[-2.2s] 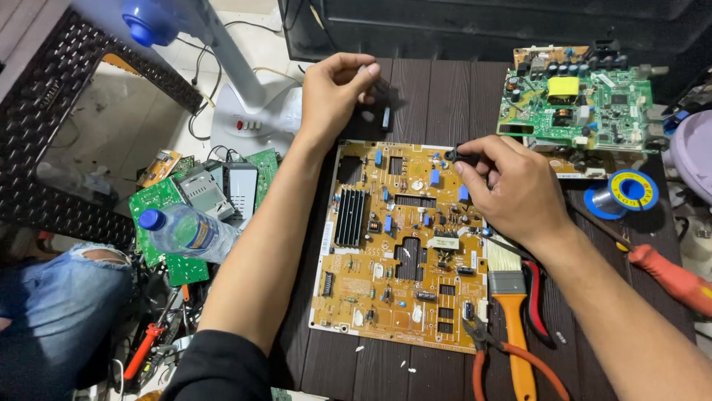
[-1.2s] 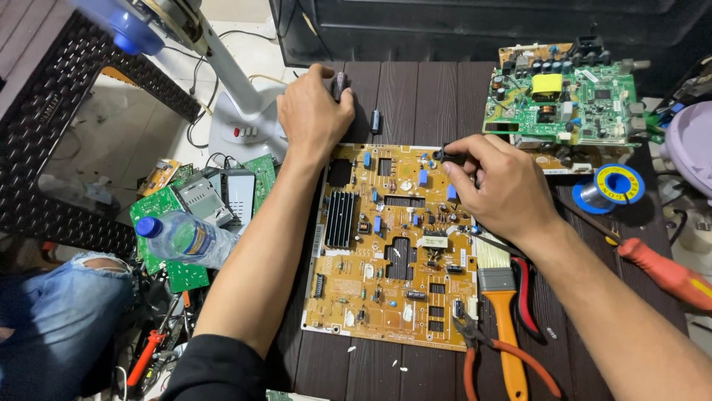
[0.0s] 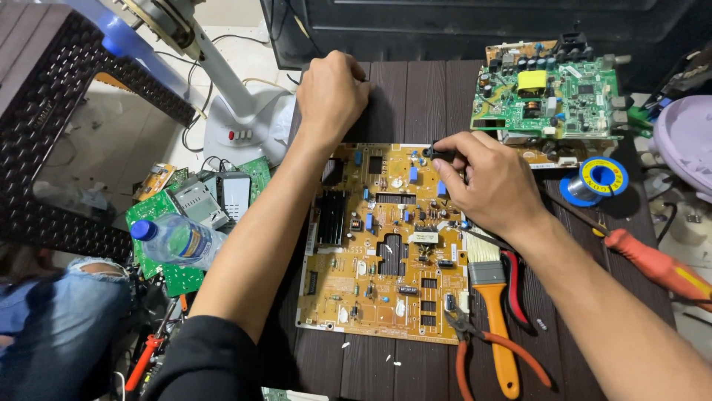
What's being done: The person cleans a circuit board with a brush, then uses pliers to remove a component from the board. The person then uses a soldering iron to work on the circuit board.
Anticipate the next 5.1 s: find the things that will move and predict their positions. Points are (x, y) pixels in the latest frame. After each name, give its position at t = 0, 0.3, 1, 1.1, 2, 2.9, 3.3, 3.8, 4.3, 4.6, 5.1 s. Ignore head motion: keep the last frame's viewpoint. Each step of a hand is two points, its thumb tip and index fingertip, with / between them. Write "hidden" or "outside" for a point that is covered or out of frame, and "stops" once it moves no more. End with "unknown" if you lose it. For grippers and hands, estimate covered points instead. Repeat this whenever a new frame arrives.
red-handled needle-nose pliers: (511, 256) (511, 256) (511, 256) (511, 256) (511, 256) (511, 256) (524, 261) (591, 289) (580, 290) stops
orange-handled cutting pliers: (467, 330) (467, 330) (467, 330) (467, 330) (467, 330) (467, 330) (467, 330) (467, 330) (467, 330) (467, 330) (476, 343)
left hand: (367, 87)/(358, 78) (393, 100)/(385, 96) (428, 220)/(398, 158) (440, 212)/(410, 133) (447, 160)/(451, 131) stops
right hand: (438, 165)/(438, 153) (440, 163)/(440, 151) (456, 154)/(451, 150) (463, 174)/(465, 167) (508, 191)/(510, 159) (492, 334)/(512, 317) (515, 309)/(545, 250) (595, 325)/(611, 289) (522, 348)/(522, 306) (489, 384)/(508, 342) (473, 380)/(491, 341)

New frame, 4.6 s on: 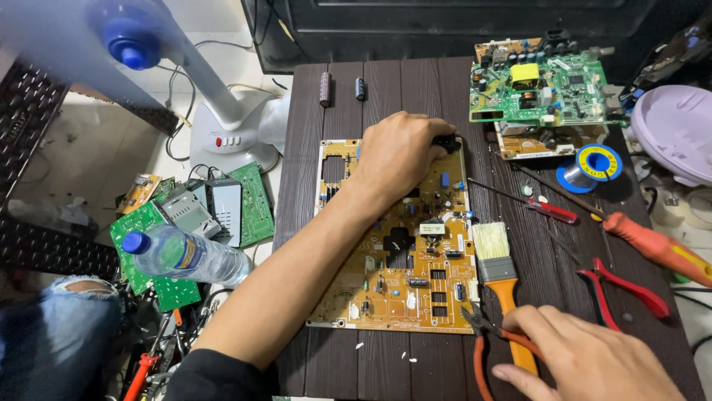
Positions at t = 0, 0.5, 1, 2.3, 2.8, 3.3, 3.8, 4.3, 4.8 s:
orange-handled cutting pliers: (484, 326) (491, 332) (576, 275) stops
orange-handled paintbrush: (503, 291) (503, 291) (503, 291) (497, 258) (432, 268) (451, 271) (465, 233) (464, 257) (471, 236)
right hand: (502, 373)/(517, 330) (489, 369)/(504, 329) (548, 302)/(593, 273) (483, 265)/(469, 251) (416, 288)/(419, 284) (439, 286)/(429, 281) (447, 239)/(447, 223) (447, 272)/(445, 272) (443, 239)/(446, 225)

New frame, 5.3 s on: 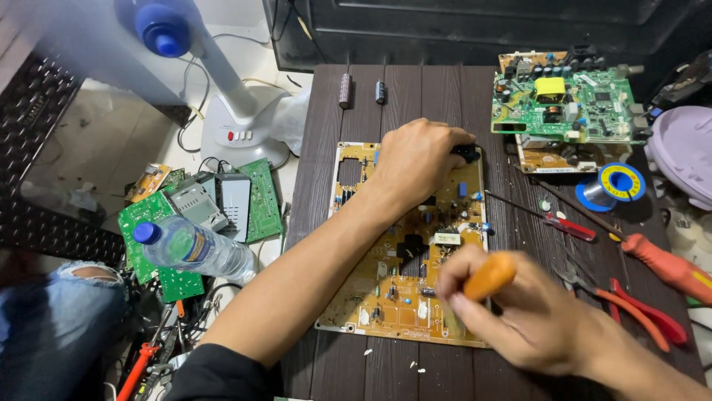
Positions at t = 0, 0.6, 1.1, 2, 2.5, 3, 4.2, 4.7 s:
orange-handled paintbrush: (474, 291) (465, 285) (460, 317) (524, 242) (512, 244) (499, 253) (447, 309) (453, 259)
right hand: (455, 298)/(448, 298) (437, 301)/(438, 306) (438, 338)/(442, 338) (492, 254)/(487, 239) (492, 261)/(478, 247) (479, 269)/(466, 272) (426, 334)/(432, 343) (431, 264)/(419, 250)

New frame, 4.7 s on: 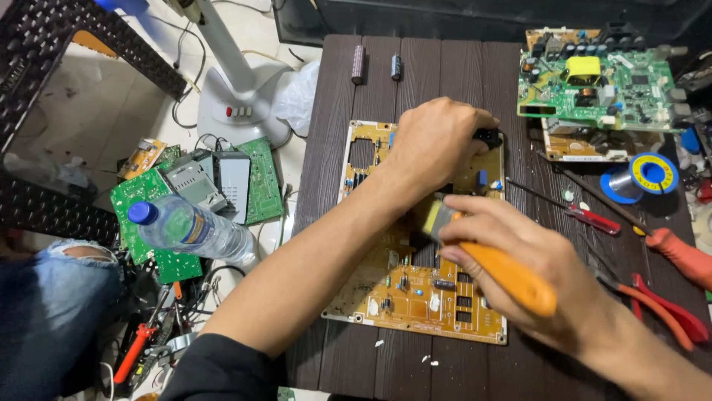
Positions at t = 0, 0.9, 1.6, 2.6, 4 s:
orange-handled paintbrush: (478, 252) (508, 281) (540, 225) (565, 241) (504, 203)
left hand: (475, 146)/(492, 121) (480, 150)/(492, 124) (500, 135)/(495, 134) (488, 120)/(491, 109) (454, 99)/(481, 59)
right hand: (453, 256)/(442, 240) (479, 301)/(476, 314) (523, 233)/(507, 228) (543, 253)/(524, 245) (484, 224)/(468, 227)

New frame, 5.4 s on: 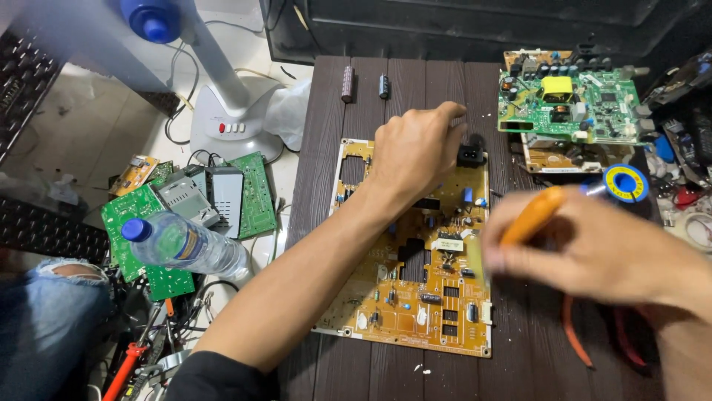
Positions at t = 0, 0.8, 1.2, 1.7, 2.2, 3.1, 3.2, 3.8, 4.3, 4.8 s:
orange-handled cutting pliers: (570, 310) (570, 310) (570, 310) (570, 310) (570, 310) (570, 310) (570, 310) (570, 310) (603, 320) (576, 328)
orange-handled paintbrush: (511, 235) (452, 297) (425, 278) (455, 293) (533, 258) (511, 292) (511, 280) stops
left hand: (465, 126)/(458, 111) (465, 131)/(457, 113) (464, 130)/(459, 112) (467, 131)/(462, 112) (473, 143)/(469, 122) (472, 146)/(467, 133) (474, 146)/(469, 133) (484, 159)/(464, 145) (441, 134)/(468, 134) (478, 146)/(482, 160)
right hand: (486, 259)/(486, 271) (431, 320)/(434, 328) (410, 286)/(403, 296) (432, 315)/(445, 328) (508, 268)/(497, 255) (532, 297)/(552, 232) (557, 290)/(575, 238) (562, 339)/(604, 286) (628, 344)/(621, 307) (564, 332)/(596, 300)

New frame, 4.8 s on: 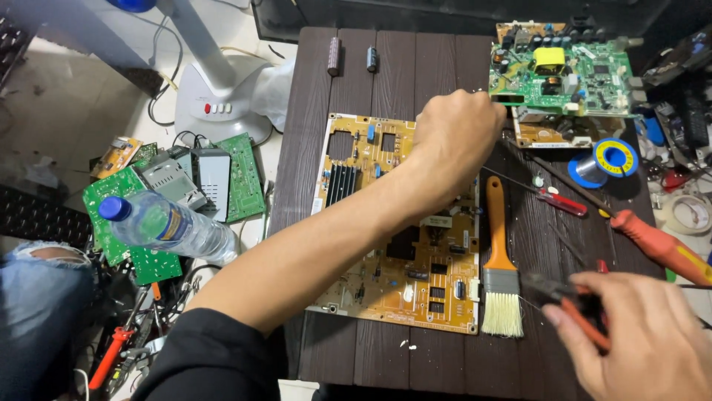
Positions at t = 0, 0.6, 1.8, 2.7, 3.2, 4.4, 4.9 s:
orange-handled cutting pliers: (560, 293) (448, 239) (431, 235) (436, 249) (431, 252) (428, 226) (428, 227)
left hand: (468, 122)/(472, 137) (460, 140)/(452, 121) (464, 142)/(454, 117) (461, 142)/(452, 118) (461, 142)/(453, 118) (455, 130)/(444, 109) (459, 134)/(441, 111)
right hand: (550, 307)/(583, 275) (477, 251)/(494, 230) (456, 258)/(502, 263) (457, 287)/(498, 258) (438, 294)/(493, 263) (466, 262)/(522, 259) (479, 261)/(492, 233)

